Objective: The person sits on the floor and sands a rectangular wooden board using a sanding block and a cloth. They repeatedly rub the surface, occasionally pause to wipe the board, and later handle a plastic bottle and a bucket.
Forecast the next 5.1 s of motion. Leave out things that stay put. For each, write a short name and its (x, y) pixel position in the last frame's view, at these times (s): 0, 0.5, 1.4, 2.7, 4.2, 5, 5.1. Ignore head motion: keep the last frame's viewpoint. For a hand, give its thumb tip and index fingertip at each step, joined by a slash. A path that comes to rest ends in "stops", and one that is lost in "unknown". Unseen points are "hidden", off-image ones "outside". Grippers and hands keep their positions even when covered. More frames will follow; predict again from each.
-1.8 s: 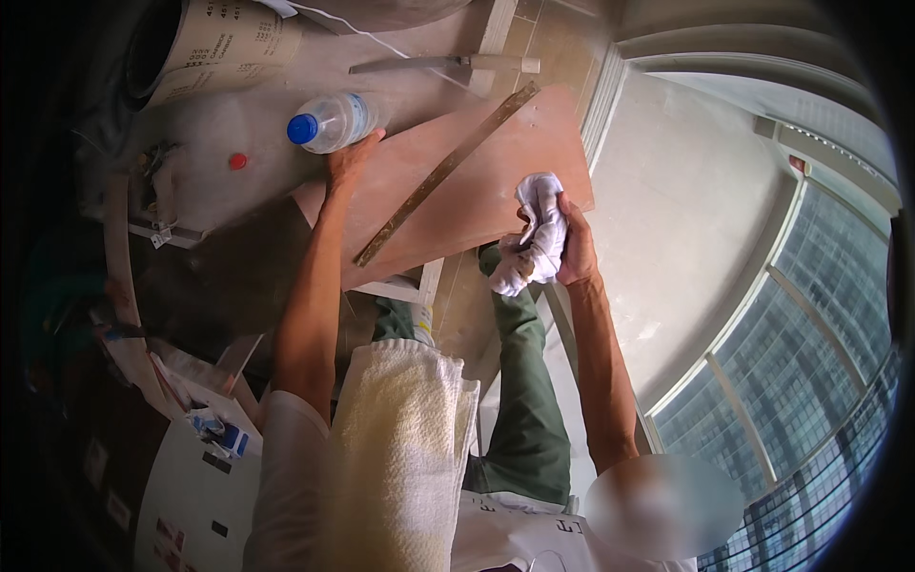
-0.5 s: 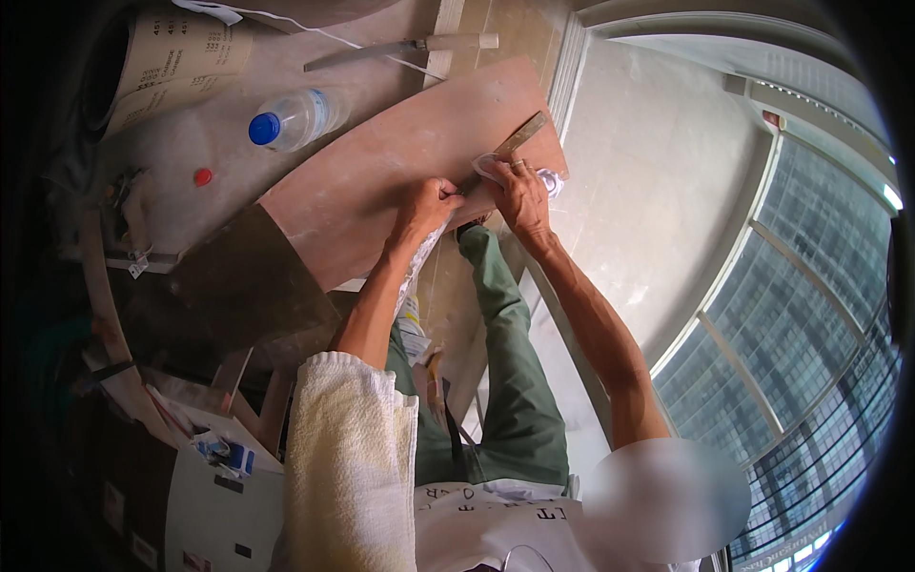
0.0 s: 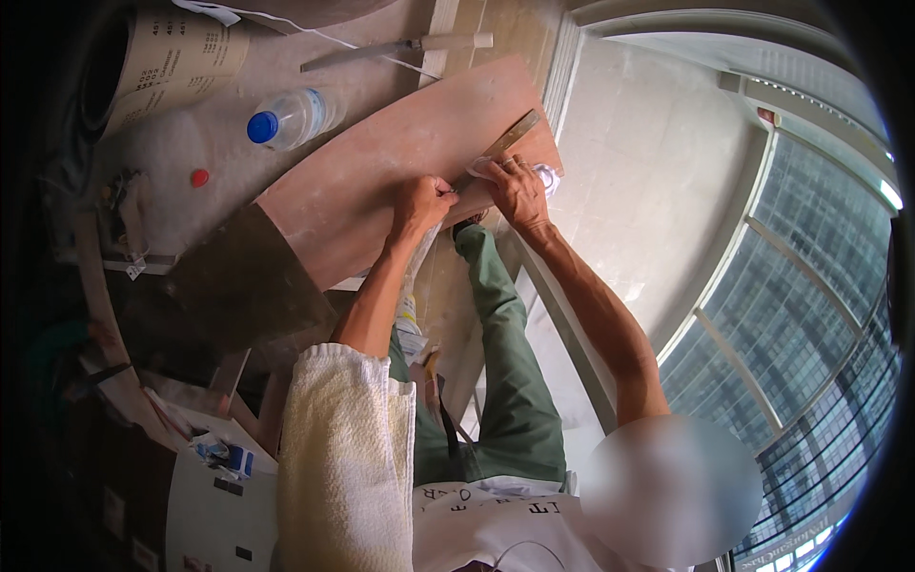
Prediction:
white cloth rag: (540, 177) (554, 162) (552, 145) (532, 151) (469, 215) (530, 149) (486, 199)
long thin metal strip: (457, 194) (455, 188) (454, 186) (435, 196) stops
left hand: (456, 196)/(447, 191) (455, 193)/(446, 190) (455, 192)/(447, 191) (432, 196)/(425, 195) stops
right hand: (490, 181)/(480, 166) (511, 151)/(508, 138) (531, 125)/(528, 113) (512, 137)/(511, 122) (459, 187)/(449, 175) (505, 135)/(502, 121) (459, 189)/(453, 173)

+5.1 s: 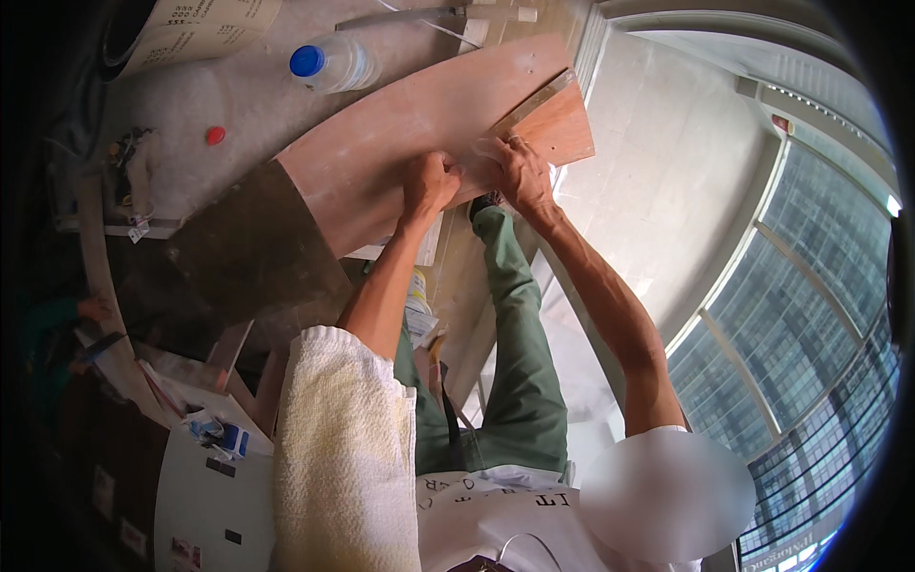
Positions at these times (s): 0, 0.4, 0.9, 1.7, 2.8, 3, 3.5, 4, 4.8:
white cloth rag: (518, 172) (551, 204) (526, 218) (512, 238) (510, 246) (512, 247) (529, 245) (528, 249) (535, 231)
long thin metal strip: (462, 164) (472, 164) (468, 188) (485, 189) (485, 190) (489, 192) (497, 192) (491, 197) (522, 164)
left hand: (459, 168)/(451, 168) (467, 179)/(464, 180) (459, 196)/(456, 193) (489, 174)/(482, 169) (495, 96)/(487, 90) (404, 80)/(405, 80) (333, 107)/(339, 110) (266, 119)/(268, 121) (417, 201)/(412, 208)
right hand: (490, 160)/(485, 143) (533, 154)/(537, 153) (519, 157)/(505, 153) (505, 184)/(501, 188) (496, 197)/(491, 198) (503, 196)/(499, 199) (508, 197)/(503, 201) (501, 198)/(494, 202) (532, 170)/(521, 171)

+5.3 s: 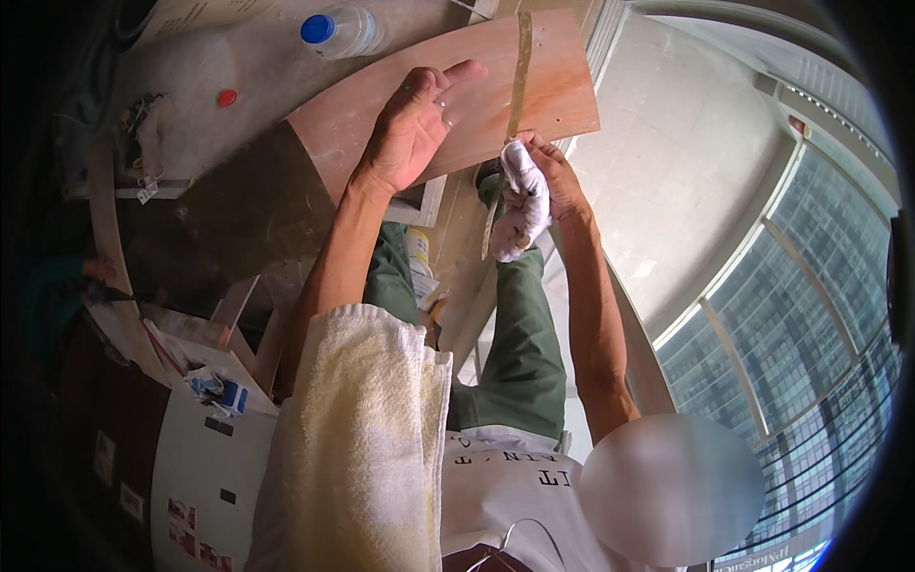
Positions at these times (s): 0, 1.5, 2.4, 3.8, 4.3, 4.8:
white cloth rag: (523, 202) (539, 188) (495, 172) (511, 114) (529, 103) (505, 126)
long thin metal strip: (510, 139) (543, 129) (499, 134) (458, 136) stops
left hand: (430, 72)/(443, 86) (468, 41)/(467, 35) (481, 153)/(475, 145) (457, 126)/(454, 122) stops
right hand: (520, 143)/(513, 145) (550, 133)/(540, 130) (513, 124)/(498, 121) (502, 84)/(503, 72) (523, 58)/(525, 50) (486, 108)/(483, 94)

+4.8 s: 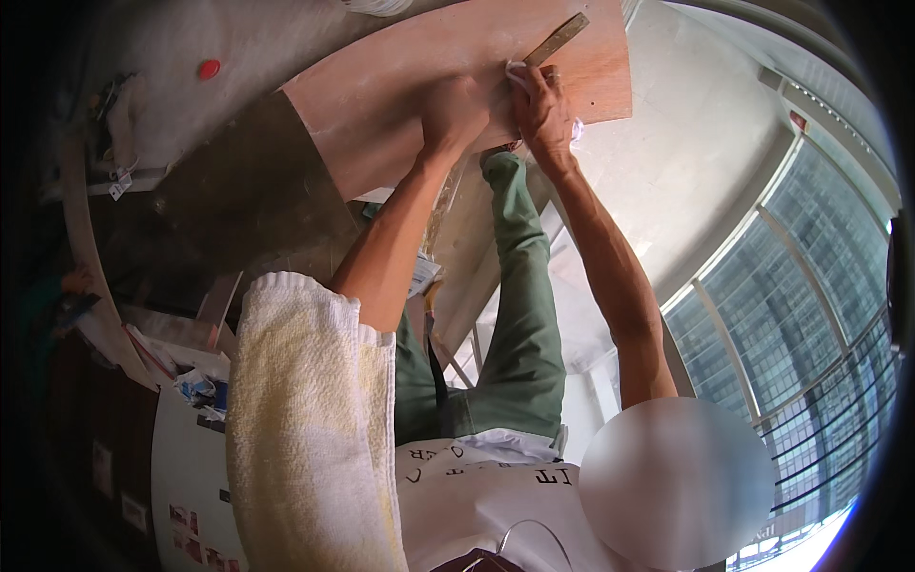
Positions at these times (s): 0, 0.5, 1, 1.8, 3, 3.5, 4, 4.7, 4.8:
white cloth rag: (538, 106) (533, 119) (557, 96) (565, 93) (595, 71) (559, 108) (582, 92) (571, 85) (563, 97)
left hand: (482, 101)/(477, 97) (473, 104)/(469, 100) (477, 100)/(473, 96) (479, 95)/(480, 90) (480, 100)/(494, 97) (479, 94)/(495, 89) stops
right hand: (518, 84)/(514, 69) (521, 82)/(516, 68) (546, 52)/(543, 39) (559, 41)/(561, 29) (576, 16)/(580, 5) (532, 58)/(528, 47) (549, 43)/(548, 32) (535, 43)/(532, 31) (531, 48)/(528, 37)

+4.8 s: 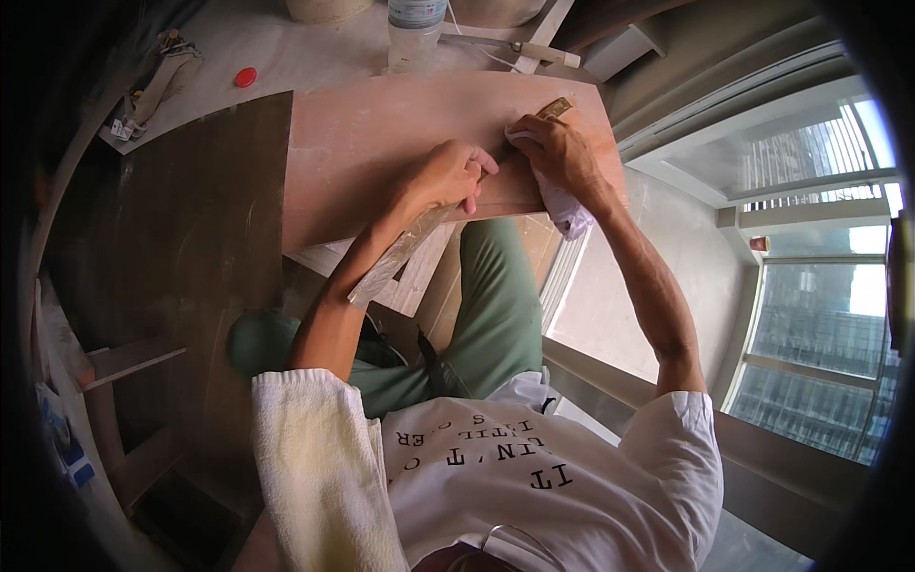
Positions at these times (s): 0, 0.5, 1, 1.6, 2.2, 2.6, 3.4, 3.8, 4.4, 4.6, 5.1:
white cloth rag: (560, 197) (595, 155) (579, 169) (578, 173) (554, 195) (566, 184) (557, 190) (573, 179) (537, 203) (553, 179) (564, 149)
long thin metal strip: (457, 192) (469, 184) (457, 190) (458, 191) (464, 189) (464, 185) (448, 190) (445, 198) (456, 172) (458, 169) (461, 159)
left hand: (470, 168)/(488, 173) (476, 169)/(491, 172) (466, 166)/(486, 170) (469, 168)/(487, 173) (472, 166)/(489, 170) (471, 166)/(490, 167) (475, 158)/(489, 163) (470, 160)/(485, 166) (447, 179)/(445, 169) (449, 179)/(446, 171) (455, 160)/(450, 163)
right hand: (529, 138)/(526, 129) (566, 100)/(565, 96) (548, 110)/(548, 104) (546, 114)/(546, 107) (519, 142)/(516, 132) (526, 132)/(525, 121) (522, 130)/(519, 120) (539, 119)/(538, 107) (478, 152)/(478, 142) (511, 121)/(509, 114) (561, 97)/(540, 93)

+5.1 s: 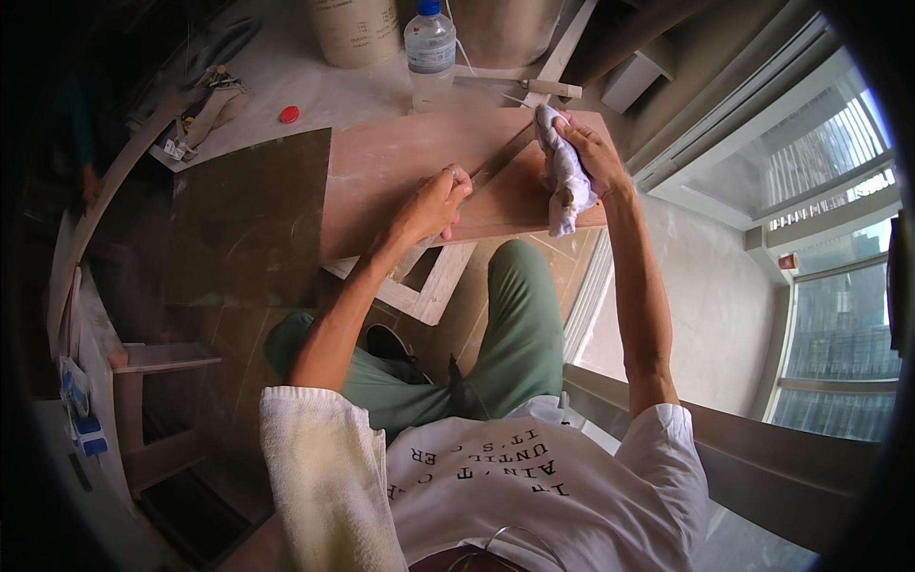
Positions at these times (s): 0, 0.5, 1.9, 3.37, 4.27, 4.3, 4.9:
white cloth rag: (563, 172) (565, 172) (549, 180) (521, 177) (587, 209) (584, 209) (584, 187)
long thin metal strip: (469, 186) (463, 178) (467, 168) stops
clear plastic bottle with blue cap: (430, 54) (430, 54) (497, 71) (475, 54) (426, 56) (425, 55) (436, 49)
left hand: (466, 188)/(463, 192) (451, 188)/(450, 178) (463, 86)/(507, 43) (444, 53)/(501, 37) (452, 89)/(401, 60) (451, 90)/(398, 61) (468, 129)/(445, 92)
right hand: (554, 124)/(537, 124) (589, 130)/(568, 129) (591, 143)/(553, 130) (556, 130)/(525, 119) (612, 162)/(595, 157) (610, 162)/(593, 159) (605, 141)/(593, 139)

